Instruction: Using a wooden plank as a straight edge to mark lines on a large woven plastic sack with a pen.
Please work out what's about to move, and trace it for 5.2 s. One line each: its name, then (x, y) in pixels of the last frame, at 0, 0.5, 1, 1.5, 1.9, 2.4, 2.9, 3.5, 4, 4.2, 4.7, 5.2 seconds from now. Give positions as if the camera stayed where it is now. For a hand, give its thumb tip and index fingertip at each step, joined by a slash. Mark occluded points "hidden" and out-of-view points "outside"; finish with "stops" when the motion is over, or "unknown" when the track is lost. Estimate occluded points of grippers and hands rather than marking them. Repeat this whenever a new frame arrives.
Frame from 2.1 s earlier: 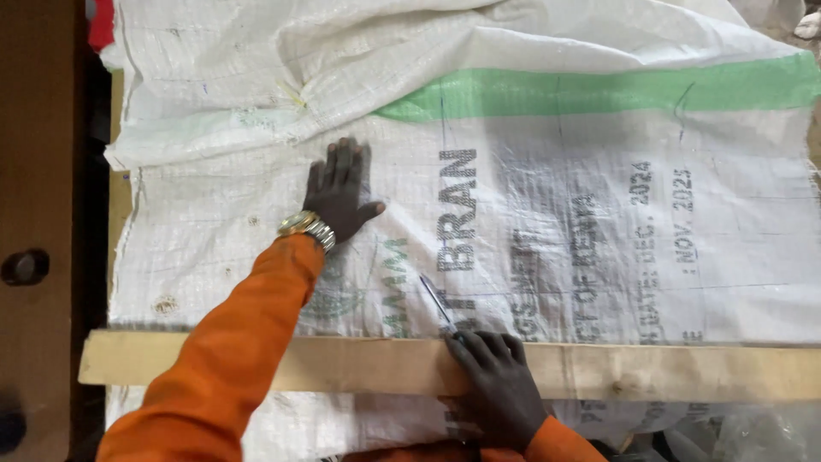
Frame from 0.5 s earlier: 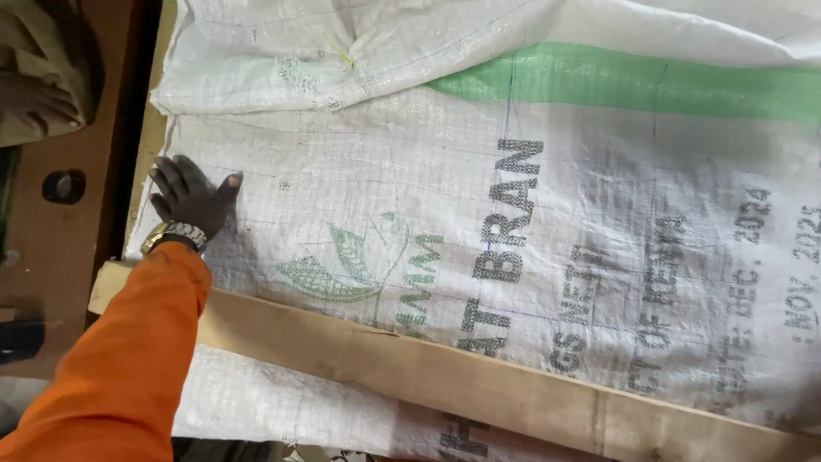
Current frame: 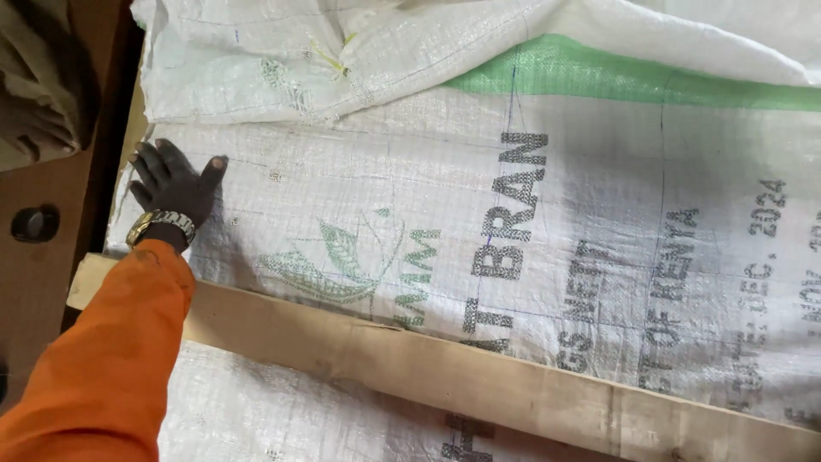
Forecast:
long wooden plank: (494, 389) (481, 379) (483, 349) (483, 347) (484, 331) (477, 331) (482, 330) (490, 332) (489, 334) (479, 338) (483, 331) (471, 322)
blue ballpoint pen: hidden hidden (518, 296) (524, 292) (518, 277) (510, 277) (508, 275) (516, 275) (513, 275) (511, 281) (504, 271) (502, 265)
left hand: (221, 155)/(157, 141) (191, 368)/(110, 363) (221, 403)/(132, 392) (269, 409)/(193, 373) (373, 413)/(324, 359) (372, 421)/(332, 368) (373, 426)/(330, 368) (379, 424)/(331, 364) (379, 425)/(331, 365) (370, 436)/(331, 367) (369, 422)/(336, 364) (366, 420)/(334, 362)

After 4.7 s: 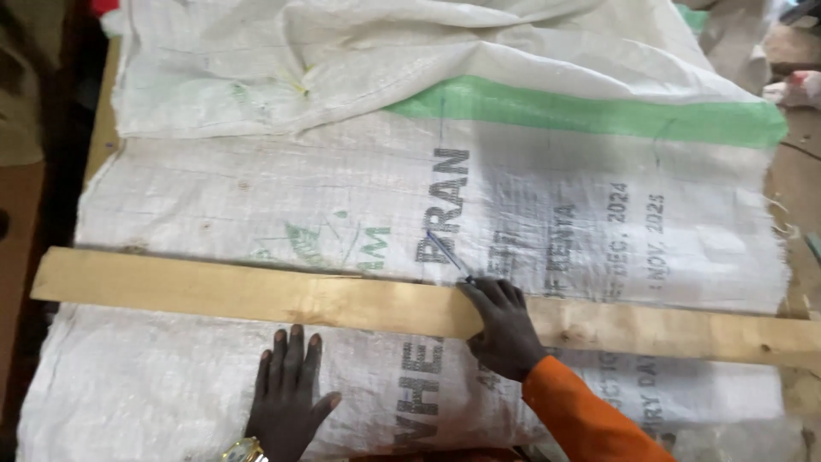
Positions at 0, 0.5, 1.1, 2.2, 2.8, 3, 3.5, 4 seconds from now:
blue ballpoint pen: (450, 257) (449, 251) (448, 250) (459, 251) (459, 248) (461, 250) (461, 248) (724, 278)
left hand: (343, 393)/(316, 339) (342, 390)/(314, 338) (345, 389)/(315, 338) (347, 392)/(313, 337) (348, 392)/(312, 337) (350, 394)/(314, 338) (346, 395)/(316, 336) (422, 339)/(419, 308)
right hand: (479, 338)/(462, 283) (482, 327)/(460, 277) (477, 329)/(457, 278) (469, 331)/(464, 281) (471, 331)/(467, 278) (471, 328)/(466, 277) (472, 332)/(468, 276) (640, 327)/(690, 299)

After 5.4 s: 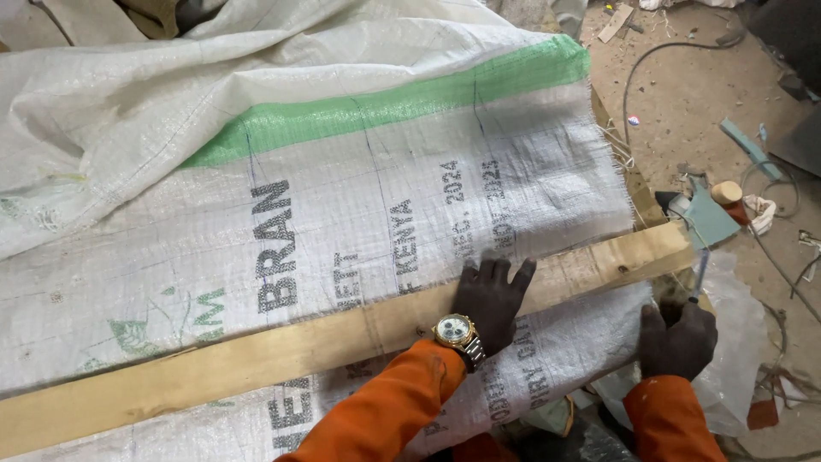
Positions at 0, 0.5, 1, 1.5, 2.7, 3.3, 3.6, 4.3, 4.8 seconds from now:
long wooden plank: (308, 346) (306, 348) (325, 328) (325, 328) (318, 324) (321, 330) (303, 337) (314, 336) (314, 336)
blue ballpoint pen: (699, 277) (690, 275) (692, 274) (497, 288) outside outside (27, 457) (211, 410) (438, 347)
left hand: (507, 313)/(530, 260) (505, 311)/(528, 261) (443, 324)/(433, 273) outside outside outside outside (27, 404)/outside (349, 374)/(354, 322)
right hand: (649, 308)/(673, 311) (652, 315)/(663, 317) (654, 307)/(665, 305) (478, 302)/(468, 260) outside outside (67, 455)/(43, 459) (254, 413)/(227, 415) (476, 357)/(448, 348)

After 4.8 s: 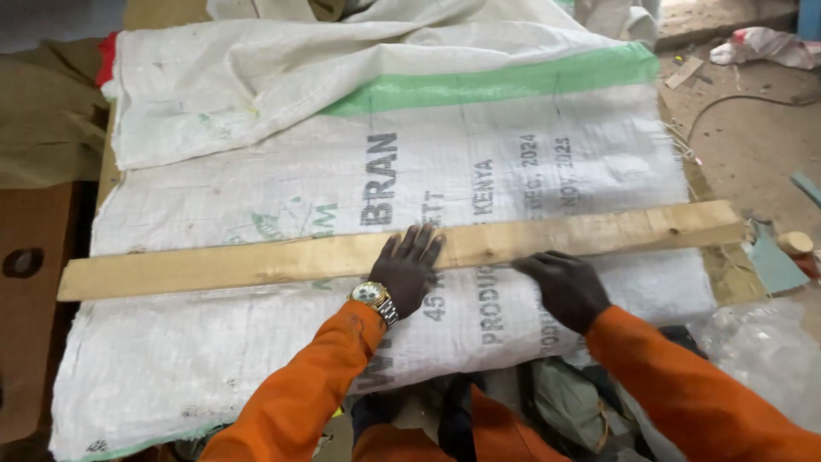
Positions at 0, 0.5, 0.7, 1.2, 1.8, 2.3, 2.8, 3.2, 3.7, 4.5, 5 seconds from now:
blue ballpoint pen: (509, 264) (633, 249) (603, 254) (664, 249) (726, 245) (569, 266) (304, 289) (103, 311) (272, 284) (628, 247) hidden
left hand: (426, 286)/(439, 239) (449, 284)/(462, 245) (447, 290)/(462, 246) (448, 291)/(461, 245) (447, 291)/(460, 246) (436, 307)/(439, 255) (200, 388)/(161, 346) (120, 383)/(78, 347) (124, 399)/(87, 364) (221, 306)/(191, 268) (252, 212)/(220, 184)
right hand: (542, 275)/(518, 267) (668, 257)/(641, 245) (641, 254)/(616, 247) (702, 246)/(685, 239) (770, 253)/(756, 242) (586, 273)/(578, 265) (319, 305)/(315, 299) (108, 323)/(112, 325) (316, 286)/(284, 283) (659, 208)/(654, 228) (563, 156)/(613, 154)

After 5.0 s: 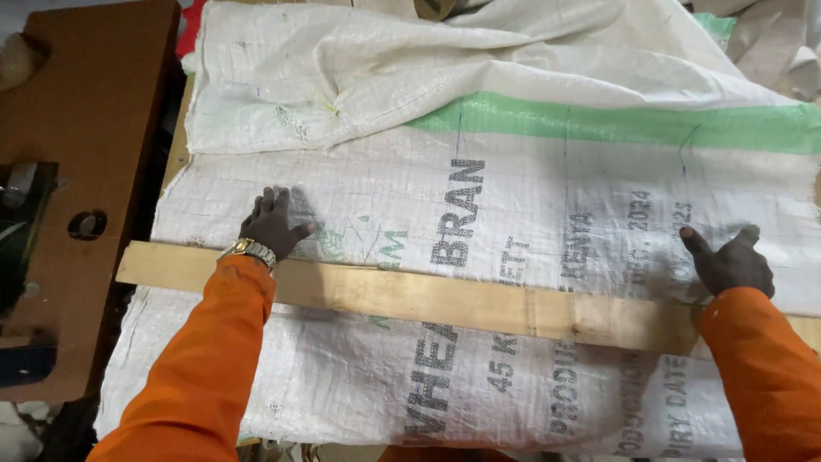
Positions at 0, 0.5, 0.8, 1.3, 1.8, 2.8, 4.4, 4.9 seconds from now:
long wooden plank: (468, 303) (458, 312) (465, 317) (460, 310) (452, 296) (466, 357) (457, 352) (460, 349)
left hand: (314, 226)/(285, 188) (333, 214)/(294, 173) (332, 212)/(293, 172) (329, 211)/(288, 171) (221, 370)/(151, 352) (130, 440)/(112, 417) (137, 424)/(123, 421) unknown
right hand: (681, 229)/(746, 238) (691, 229)/(714, 204) (702, 220)/(719, 202) (571, 333)/(587, 263) (514, 350)/(520, 302) (552, 415)/(556, 355) (538, 391)/(548, 337) (535, 380)/(545, 333)

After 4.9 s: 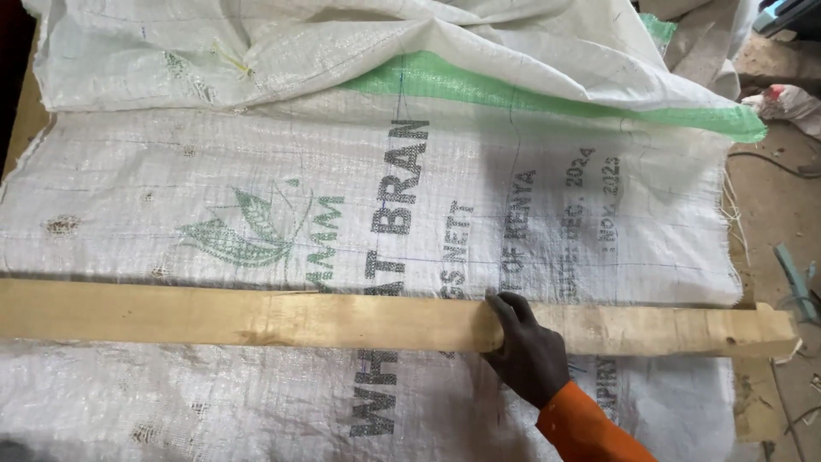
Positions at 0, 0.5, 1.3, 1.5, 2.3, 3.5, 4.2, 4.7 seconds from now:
long wooden plank: (404, 323) (399, 323) (390, 339) (375, 343) (340, 329) (409, 325) (409, 325) (417, 316)
blue ballpoint pen: hidden hidden (487, 384) (415, 363) outside (201, 356) (470, 367) (583, 366)
right hand: (481, 349)/(491, 299) (482, 353)/(489, 300) (488, 330)/(455, 315) (412, 359)/(416, 361) outside (248, 372)/(209, 379) (489, 383)/(478, 379) (602, 369)/(595, 364)

